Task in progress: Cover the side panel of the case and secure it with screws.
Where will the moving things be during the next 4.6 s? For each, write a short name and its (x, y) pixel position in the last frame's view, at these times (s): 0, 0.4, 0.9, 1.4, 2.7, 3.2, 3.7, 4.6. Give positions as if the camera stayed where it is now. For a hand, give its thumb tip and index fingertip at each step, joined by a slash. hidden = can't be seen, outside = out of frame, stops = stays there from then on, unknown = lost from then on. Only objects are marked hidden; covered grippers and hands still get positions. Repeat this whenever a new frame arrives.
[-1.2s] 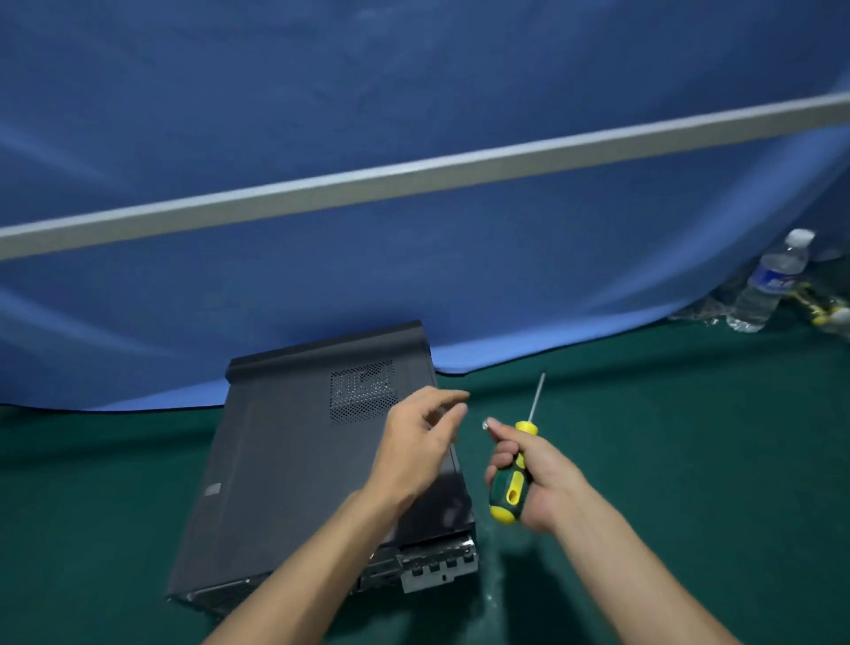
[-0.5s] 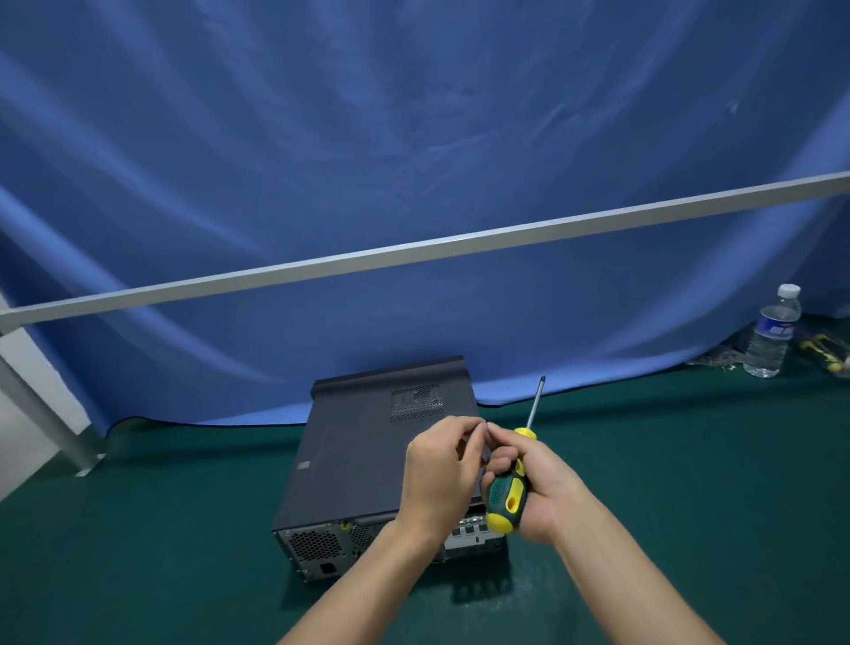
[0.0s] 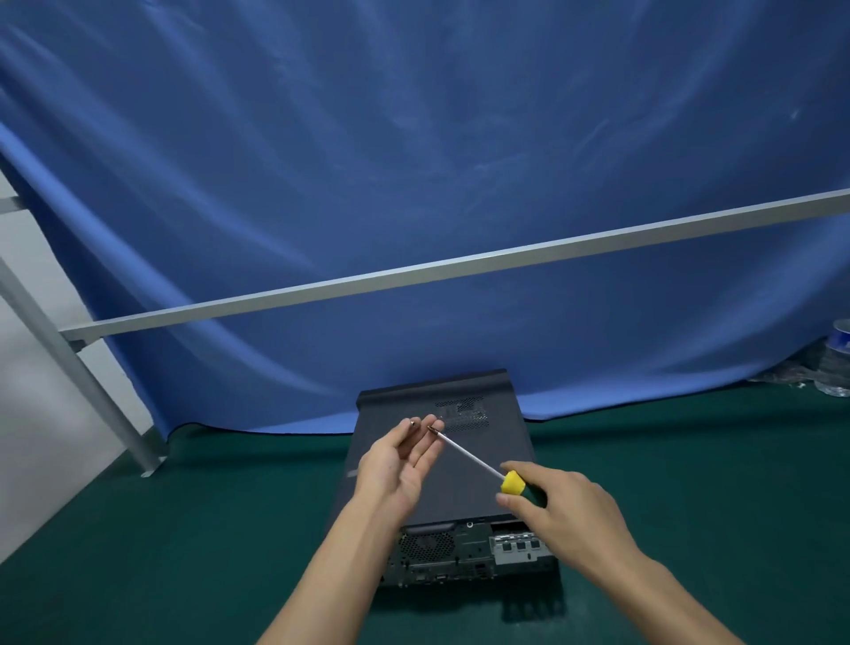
green and yellow screwdriver: (519, 487) (507, 503) (458, 515) (389, 587) (387, 612) (387, 612) (373, 609) (366, 613)
small metal screw: (414, 423) (411, 444) (380, 477) (359, 552) (396, 536) (395, 536) (386, 532) (377, 530)
left hand: (416, 423)/(425, 424) (408, 442)/(419, 445) (368, 474)/(375, 477) (348, 548)/(351, 547) (387, 540)/(391, 538) (388, 543)/(392, 541) (385, 538)/(391, 538) (393, 553)/(389, 564)
right hand: (496, 487)/(495, 457) (478, 496)/(479, 462) (431, 521)/(449, 530) (369, 590)/(393, 611) (382, 595)/(379, 627) (382, 597)/(377, 627) (377, 589)/(359, 615) (353, 585)/(349, 615)

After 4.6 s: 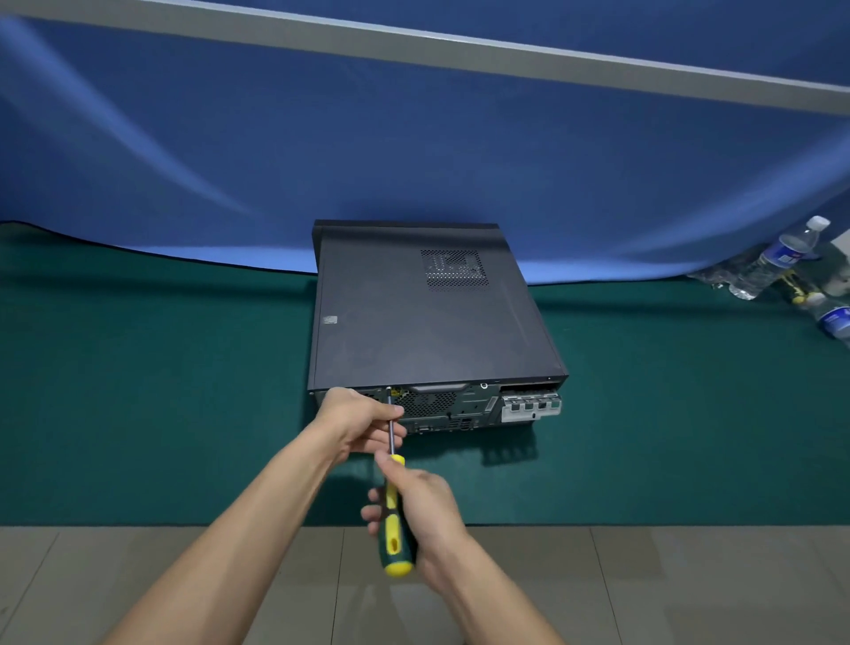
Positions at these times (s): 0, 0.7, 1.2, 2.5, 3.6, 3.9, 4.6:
green and yellow screwdriver: (394, 477) (396, 474) (393, 476) (394, 481) (401, 480) (418, 475) (571, 318)
left hand: (404, 413)/(399, 424) (401, 408)/(408, 423) (407, 409)/(401, 424) (404, 418)/(395, 428) (403, 412)/(402, 429) (403, 408)/(409, 429) (485, 304)/(487, 317)
right hand: (375, 450)/(372, 480) (392, 439)/(369, 470) (388, 446)/(365, 478) (366, 476)/(380, 496) (389, 467)/(385, 495) (402, 460)/(396, 493) (572, 311)/(559, 329)

